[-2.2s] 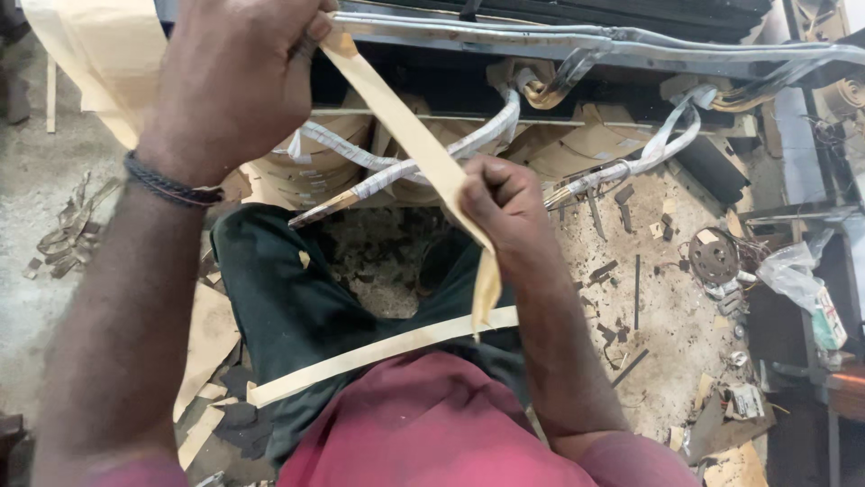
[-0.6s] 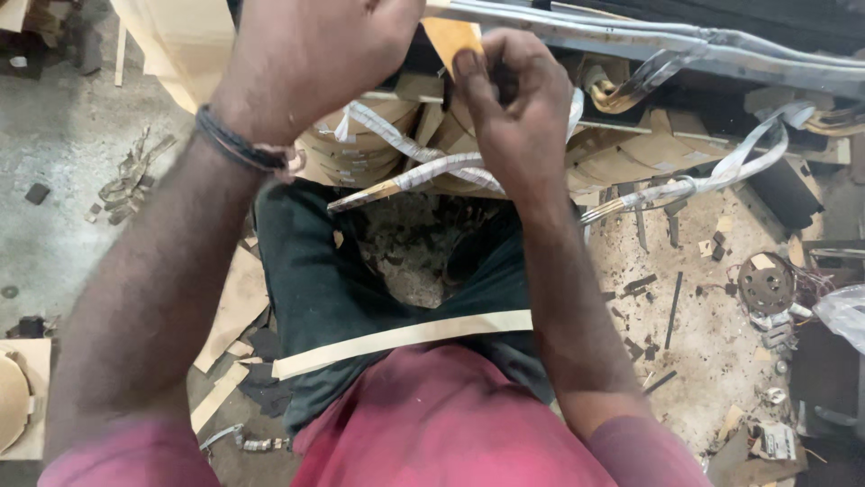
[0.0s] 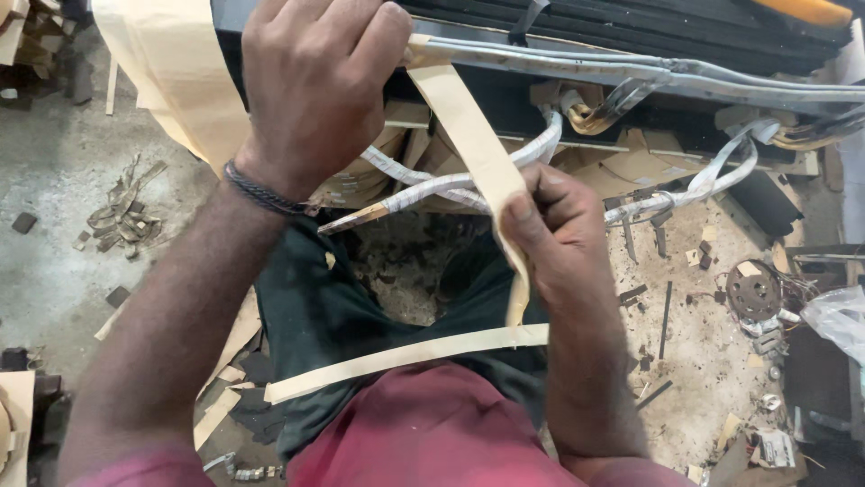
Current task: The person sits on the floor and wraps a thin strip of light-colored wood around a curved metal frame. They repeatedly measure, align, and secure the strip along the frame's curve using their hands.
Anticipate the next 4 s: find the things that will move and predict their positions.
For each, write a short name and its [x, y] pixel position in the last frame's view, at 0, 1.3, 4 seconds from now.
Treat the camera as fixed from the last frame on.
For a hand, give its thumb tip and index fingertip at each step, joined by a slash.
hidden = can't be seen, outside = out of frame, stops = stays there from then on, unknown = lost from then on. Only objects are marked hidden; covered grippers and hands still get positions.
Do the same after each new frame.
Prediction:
tan paper wrapping strip: [476, 146] [505, 6] [509, 106]
left hand: [390, 30]/[386, 35] [428, 40]/[446, 24] [463, 58]/[452, 63]
right hand: [521, 189]/[507, 209] [740, 33]/[718, 46] [530, 123]/[522, 150]

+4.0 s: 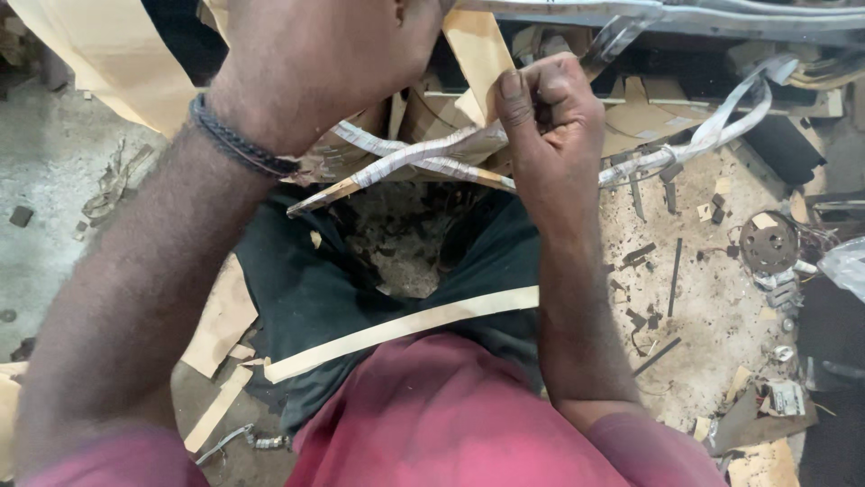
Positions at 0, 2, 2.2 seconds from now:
tan paper wrapping strip: [480, 57] [513, 59] [529, 74]
right hand: [504, 75]/[499, 108] [526, 90]/[521, 101] [579, 100]/[564, 134]

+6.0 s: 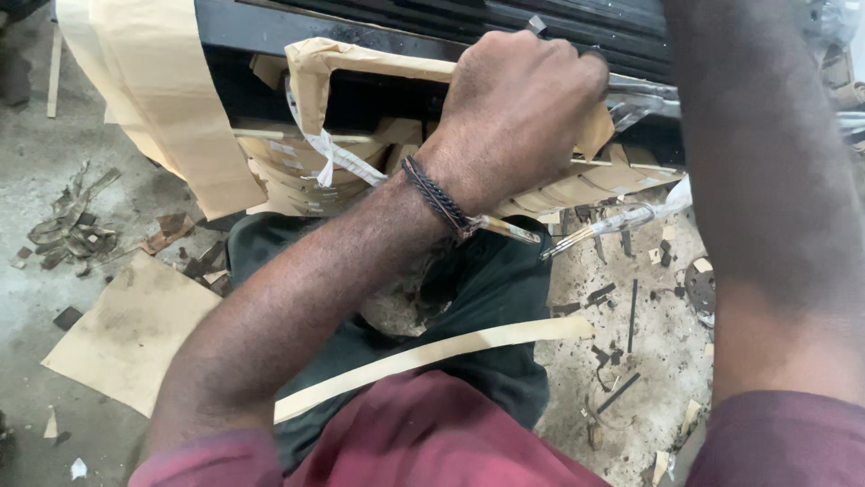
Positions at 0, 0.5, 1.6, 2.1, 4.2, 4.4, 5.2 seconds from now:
tan paper wrapping strip: [595, 131] [583, 132] [562, 130] [565, 127] hidden hidden hidden
left hand: [570, 100]/[567, 92] [557, 105]/[562, 100] [544, 111]/[522, 112] [538, 101]/[537, 97] unknown

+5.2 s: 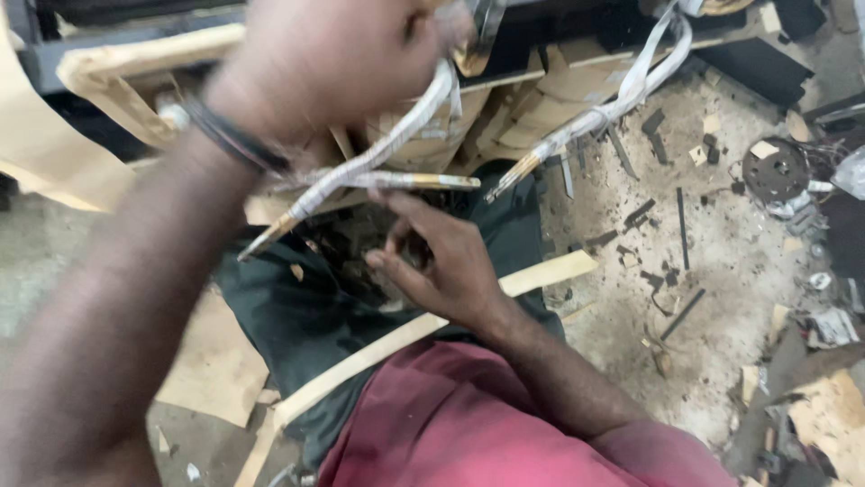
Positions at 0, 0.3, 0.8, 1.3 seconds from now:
tan paper wrapping strip: hidden outside outside [386, 5]
left hand: [452, 11]/[415, 14] outside/[389, 16] [418, 64]/[394, 82] [442, 290]/[433, 252]
right hand: [374, 259]/[378, 186] [396, 305]/[382, 255] [508, 211]/[531, 165] [487, 170]/[491, 132]

